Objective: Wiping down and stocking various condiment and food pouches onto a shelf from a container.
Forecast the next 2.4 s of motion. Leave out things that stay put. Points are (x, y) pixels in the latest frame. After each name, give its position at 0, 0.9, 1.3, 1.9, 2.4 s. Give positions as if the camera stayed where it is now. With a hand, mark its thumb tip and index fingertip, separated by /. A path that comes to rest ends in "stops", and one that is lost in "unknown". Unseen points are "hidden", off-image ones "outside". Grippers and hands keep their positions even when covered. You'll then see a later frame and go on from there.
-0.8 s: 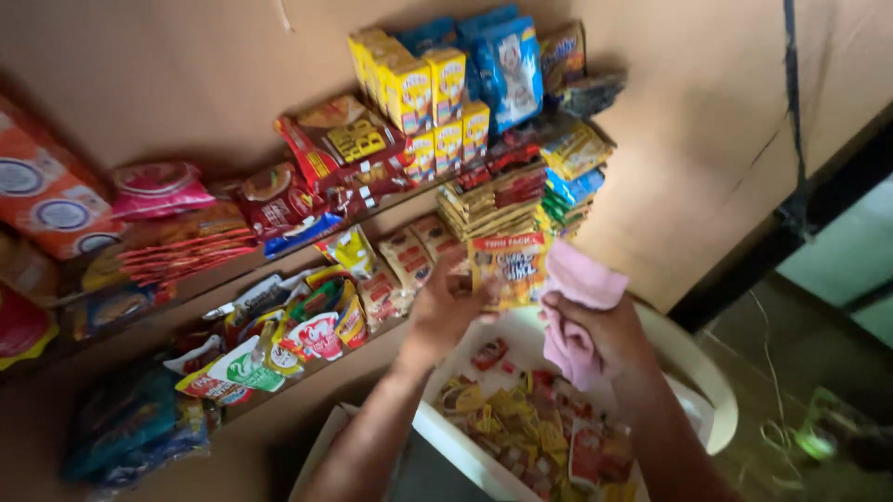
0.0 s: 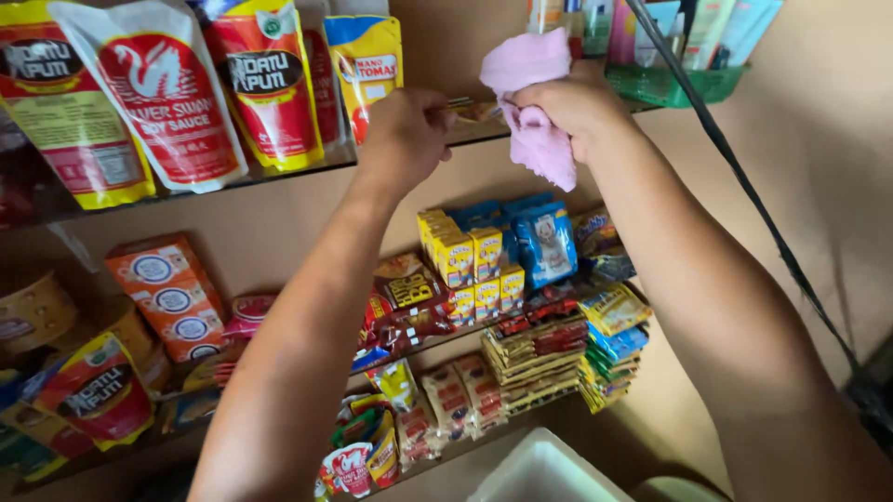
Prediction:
pink cloth: (533, 98) (543, 123) (611, 301) outside outside
left hand: (454, 119)/(449, 113) (444, 150)/(438, 151) (537, 325)/(532, 311) outside outside
right hand: (513, 99)/(513, 83) (527, 117)/(541, 107) (588, 293)/(590, 289) outside outside

